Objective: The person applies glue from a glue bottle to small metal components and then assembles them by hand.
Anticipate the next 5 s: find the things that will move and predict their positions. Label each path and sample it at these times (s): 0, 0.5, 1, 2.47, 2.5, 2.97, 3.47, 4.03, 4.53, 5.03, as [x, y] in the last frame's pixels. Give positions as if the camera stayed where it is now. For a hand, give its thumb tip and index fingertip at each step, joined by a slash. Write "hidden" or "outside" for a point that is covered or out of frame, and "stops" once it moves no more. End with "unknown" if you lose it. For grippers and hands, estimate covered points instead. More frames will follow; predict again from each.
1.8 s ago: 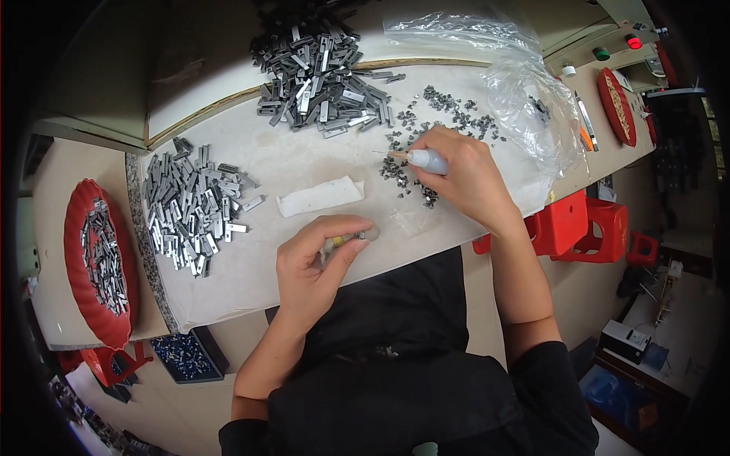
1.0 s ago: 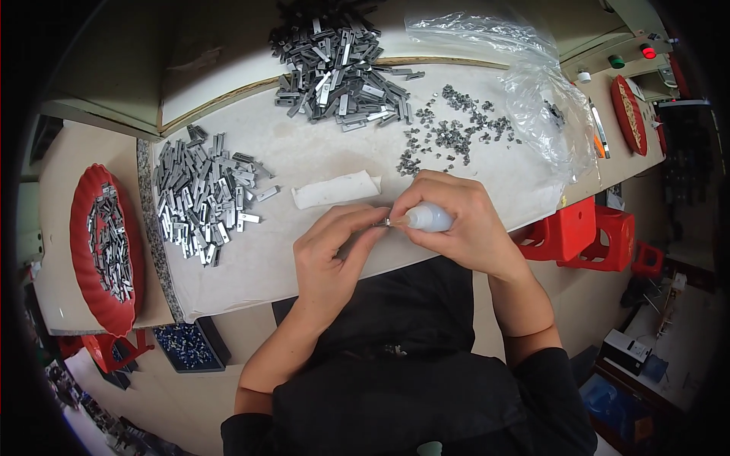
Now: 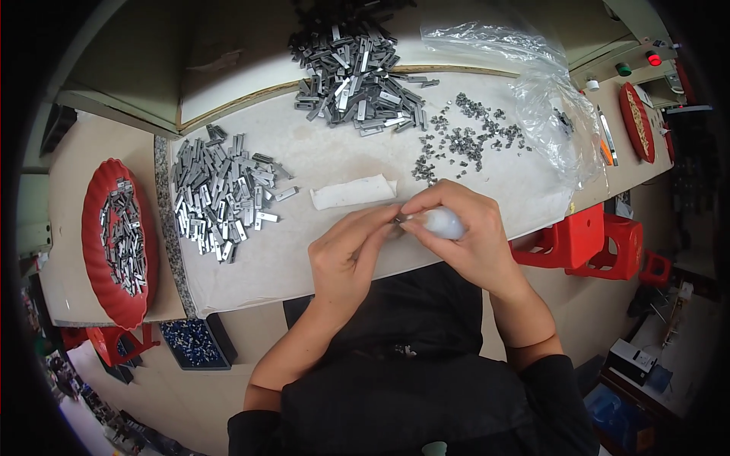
translucent plastic glue bottle: [441, 223] [437, 215] [433, 217] [506, 227] [506, 228] [495, 263] [485, 262] [483, 265] [484, 267] [489, 266]
rectangular metal clip: hidden hidden hidden [387, 224] [387, 225] [401, 233] stops
left hand: [383, 227]/[389, 212] [380, 228]/[383, 212] [377, 232]/[381, 215] [392, 232]/[395, 207] [392, 234]/[395, 210] [397, 242]/[404, 220] stops
right hand: [415, 222]/[414, 207] [400, 223]/[403, 214] [394, 225]/[399, 220] [493, 240]/[501, 213] [492, 242]/[503, 216] [468, 281]/[503, 245] [455, 278]/[488, 245] [452, 282]/[486, 249] [452, 284]/[486, 250] unknown

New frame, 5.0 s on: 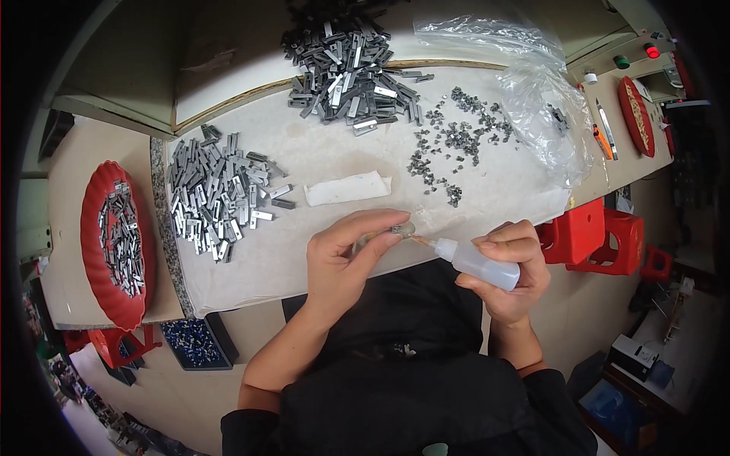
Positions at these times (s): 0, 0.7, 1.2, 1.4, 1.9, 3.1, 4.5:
translucent plastic glue bottle: [486, 263] [493, 262] [480, 262] [485, 260] [514, 247] [452, 169] [433, 228]
rectangular metal clip: [397, 229] [397, 231] [398, 231] [398, 231] [395, 230] [381, 230] [393, 224]
left hand: [390, 238]/[399, 217] [392, 240]/[398, 218] [392, 238]/[400, 220] [392, 239]/[400, 220] [390, 239]/[396, 218] [380, 239]/[381, 217] [382, 235]/[385, 211]

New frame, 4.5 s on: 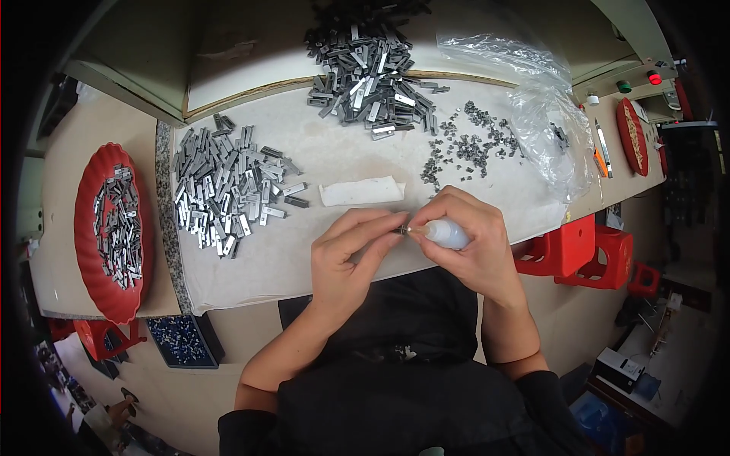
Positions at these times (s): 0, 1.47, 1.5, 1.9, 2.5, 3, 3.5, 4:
translucent plastic glue bottle: [444, 234] [449, 190] [448, 187] [443, 213] [437, 222] [429, 215] [448, 199] [447, 201]
rectangular metal clip: [403, 229] hidden hidden hidden [387, 226] [386, 220] hidden hidden
tiny metal insert: [407, 228] hidden hidden hidden [392, 224] hidden hidden hidden
left hand: [390, 240]/[396, 215] [400, 207]/[406, 193] [400, 207]/[406, 193] [394, 222]/[396, 210] [382, 233]/[386, 217] [382, 229]/[383, 215] [400, 218]/[402, 208] [400, 215]/[401, 208]
right hand: [419, 237]/[422, 220] [415, 193]/[420, 193] [415, 193]/[420, 192] [410, 213]/[416, 214] [400, 228]/[403, 219] [396, 222]/[401, 221] [411, 208]/[408, 196] [410, 205]/[405, 200]

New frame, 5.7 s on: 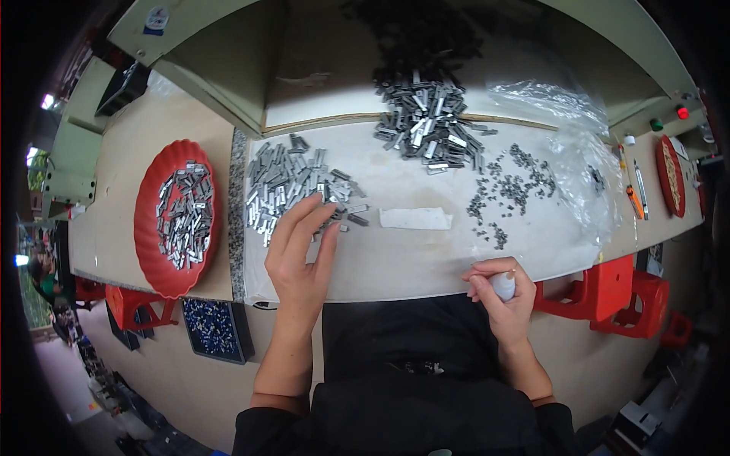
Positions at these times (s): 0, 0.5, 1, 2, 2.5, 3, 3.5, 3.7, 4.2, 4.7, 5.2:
translucent plastic glue bottle: [503, 285] [509, 281] [512, 254] [520, 267] [521, 304] [511, 307] [510, 306] [509, 307] [545, 263] [524, 221] [519, 219]
rectangular metal clip: hidden hidden [472, 247] [446, 254] [452, 261] stops
left hand: [331, 224]/[328, 208] [429, 175]/[435, 160] [470, 255]/[468, 247] [445, 263]/[451, 248] stops
right hand: [474, 277]/[477, 269] [479, 274]/[483, 265] [494, 249]/[498, 236] [507, 280]/[517, 252] [492, 319]/[530, 292] [479, 321]/[519, 295] [479, 325]/[517, 297] [478, 326]/[517, 298] [524, 271]/[550, 254] [518, 224]/[518, 209] [511, 222]/[513, 208]

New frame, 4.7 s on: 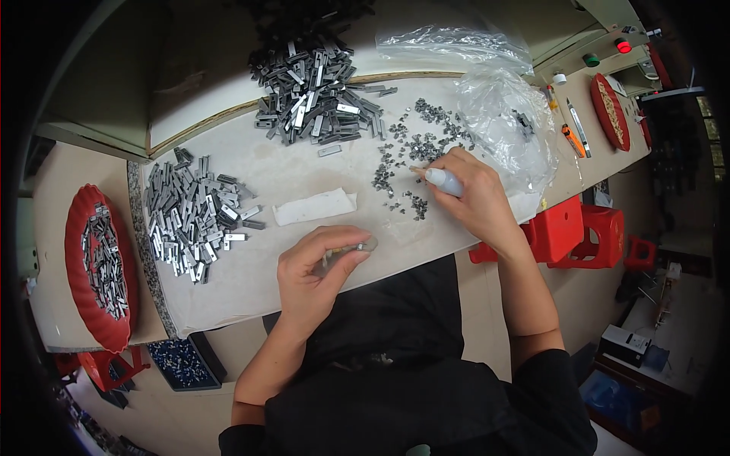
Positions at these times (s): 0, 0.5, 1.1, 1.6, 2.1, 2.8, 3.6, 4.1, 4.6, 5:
translucent plastic glue bottle: [445, 181] [439, 180] [436, 179] [436, 179] [417, 236] [409, 236] [409, 231] [405, 230] [430, 226] [480, 216]
tiny metal insert: hidden hidden hidden hidden [381, 243] [374, 243] [366, 237] [362, 235] hidden hidden
right hand: [439, 187]/[435, 170] [430, 185]/[429, 170] [428, 186]/[429, 171] [424, 186]/[427, 172] [399, 244]/[393, 234] [395, 244]/[387, 234] [371, 239]/[373, 232] [368, 239]/[370, 237] [398, 226]/[400, 223] [450, 214]/[452, 208]

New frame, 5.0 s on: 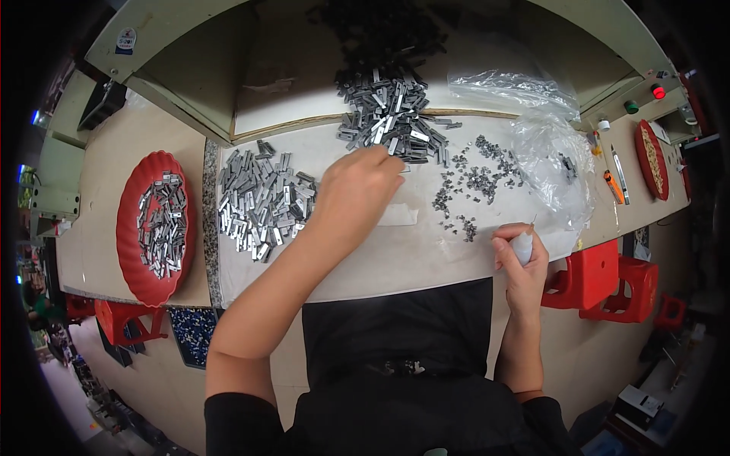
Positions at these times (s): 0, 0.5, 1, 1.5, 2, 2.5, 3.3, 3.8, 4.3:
translucent plastic glue bottle: [521, 246] [510, 249] [515, 278] [490, 290] [488, 290] [488, 291] [517, 215] [496, 227] [483, 223]
rectangular metal clip: [404, 169] [414, 224] [415, 254] [416, 258] hidden hidden [414, 256] stops
left hand: [387, 176]/[387, 168] [402, 238]/[409, 223] [414, 265]/[417, 249] [415, 268]/[417, 251] unknown
right hand: [496, 241]/[498, 237] [497, 257]/[504, 231] [495, 295]/[526, 264] [462, 308]/[498, 280] [460, 308]/[495, 280] [459, 308]/[494, 280] [499, 218]/[511, 206] [483, 228]/[484, 218] [475, 226]/[478, 214]

